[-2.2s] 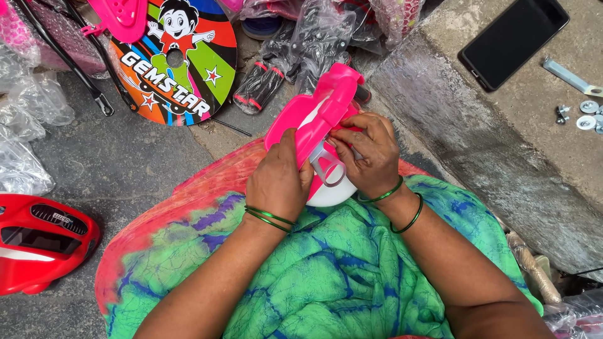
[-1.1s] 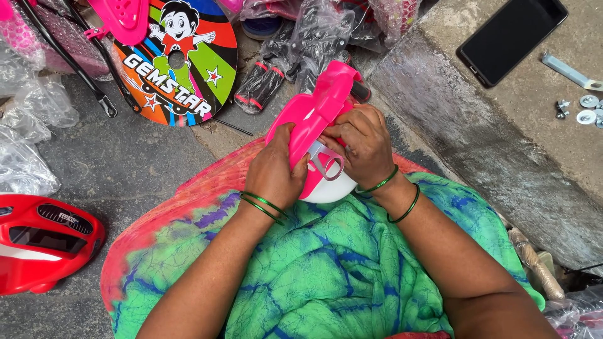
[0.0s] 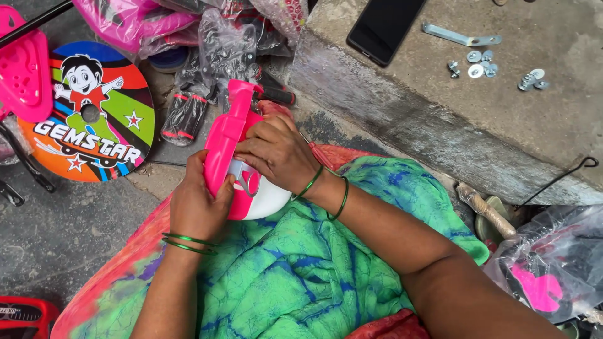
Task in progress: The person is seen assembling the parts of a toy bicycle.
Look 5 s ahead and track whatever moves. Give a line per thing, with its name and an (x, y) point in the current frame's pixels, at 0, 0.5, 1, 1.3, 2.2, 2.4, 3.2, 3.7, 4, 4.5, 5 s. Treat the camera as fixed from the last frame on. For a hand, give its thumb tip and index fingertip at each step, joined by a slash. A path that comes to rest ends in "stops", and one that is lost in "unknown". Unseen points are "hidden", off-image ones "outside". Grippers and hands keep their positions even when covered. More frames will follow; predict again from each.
pink and white plastic toy bicycle part: (239, 149) (238, 154) (233, 162) (228, 156) (223, 153) stops
small silver bolt with nut: (454, 73) (451, 67) (365, 116) (286, 159) (266, 188) (259, 194) (241, 188) (237, 189) (231, 189) stops
left hand: (233, 181)/(207, 153) (219, 168)/(195, 137) (184, 155)/(172, 130) (208, 167)/(190, 145) (263, 198)/(258, 190) (263, 201)/(259, 199) (238, 196)/(235, 197) (233, 197)/(230, 198) (225, 198)/(223, 198) (223, 198)/(218, 195) (224, 194)/(221, 194)
right hand: (242, 158)/(243, 147) (450, 75)/(463, 65) (458, 63)/(456, 57) (300, 158)/(288, 146) (270, 197)/(267, 183) (272, 195)/(261, 193) (321, 112)/(331, 78) (366, 70)/(388, 36) (380, 74)/(402, 32) (359, 76)/(386, 31) (366, 70)/(390, 40)

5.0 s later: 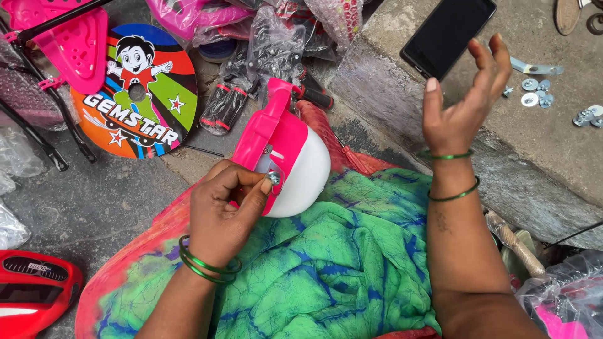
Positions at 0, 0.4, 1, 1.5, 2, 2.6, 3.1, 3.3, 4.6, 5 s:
small silver bolt with nut: (273, 177) (301, 184) (294, 195) (294, 191) (291, 194) (294, 194) (292, 196) (296, 198) hidden hidden
left hand: (269, 186)/(265, 184) (295, 189)/(288, 187) (293, 201)/(286, 201) (291, 200)/(286, 200) (290, 202)/(283, 202) (294, 202)/(287, 202) (292, 203)/(285, 204) (293, 204)/(285, 204) (251, 166)/(248, 166) (264, 175)/(263, 173)
right hand: (422, 83)/(453, 55) (299, 198)/(308, 177) (300, 203)/(298, 191) (304, 199)/(294, 193) (301, 210)/(293, 196) (300, 209)/(298, 193) (303, 202)/(297, 195) (302, 210)/(291, 193) (304, 193)/(303, 182) (286, 208)/(280, 196)

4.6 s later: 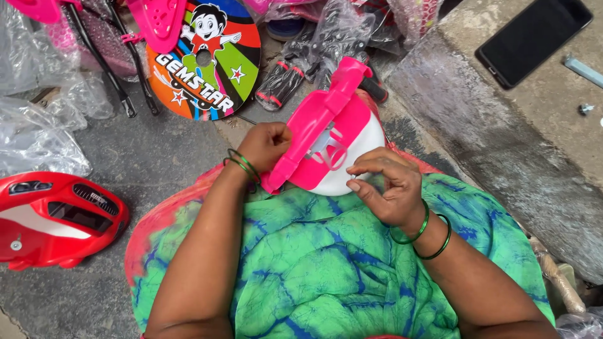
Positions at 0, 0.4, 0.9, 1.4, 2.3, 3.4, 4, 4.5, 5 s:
pink and white plastic toy bicycle part: (325, 129) (325, 131) (325, 124) (335, 119) (336, 122) (339, 120) stops
left hand: (294, 146)/(292, 146) (306, 157)/(306, 155) (303, 151)/(301, 149) (302, 146)/(304, 147) (320, 158)/(314, 155) (327, 159)/(324, 153) stops
right hand: (350, 180)/(352, 169) (326, 192)/(324, 179) (320, 195)/(322, 181) (311, 204)/(314, 187) (348, 166)/(350, 152) (334, 149)/(340, 146) stops

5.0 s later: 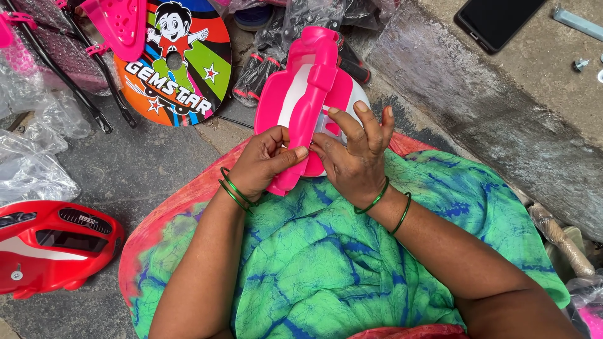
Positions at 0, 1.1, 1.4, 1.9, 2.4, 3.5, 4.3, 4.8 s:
right hand: (311, 143)/(317, 139) (314, 145)/(313, 139) (315, 147)/(315, 139) (312, 145)/(316, 142) (308, 153)/(317, 136) (308, 167)/(310, 133) (318, 141)/(312, 133) (309, 146)/(316, 139)

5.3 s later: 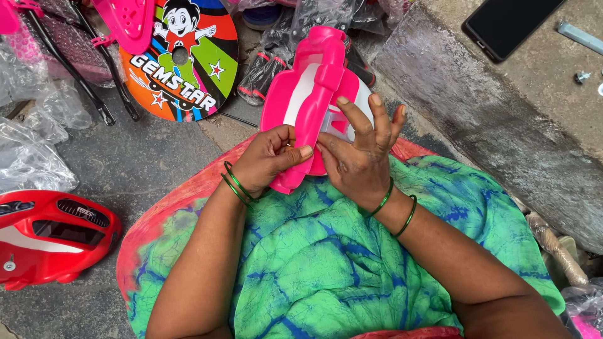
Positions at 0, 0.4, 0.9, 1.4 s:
right hand: (317, 144)/(320, 140) (318, 142)/(321, 137) (339, 142)/(358, 100) (333, 128)/(334, 112)

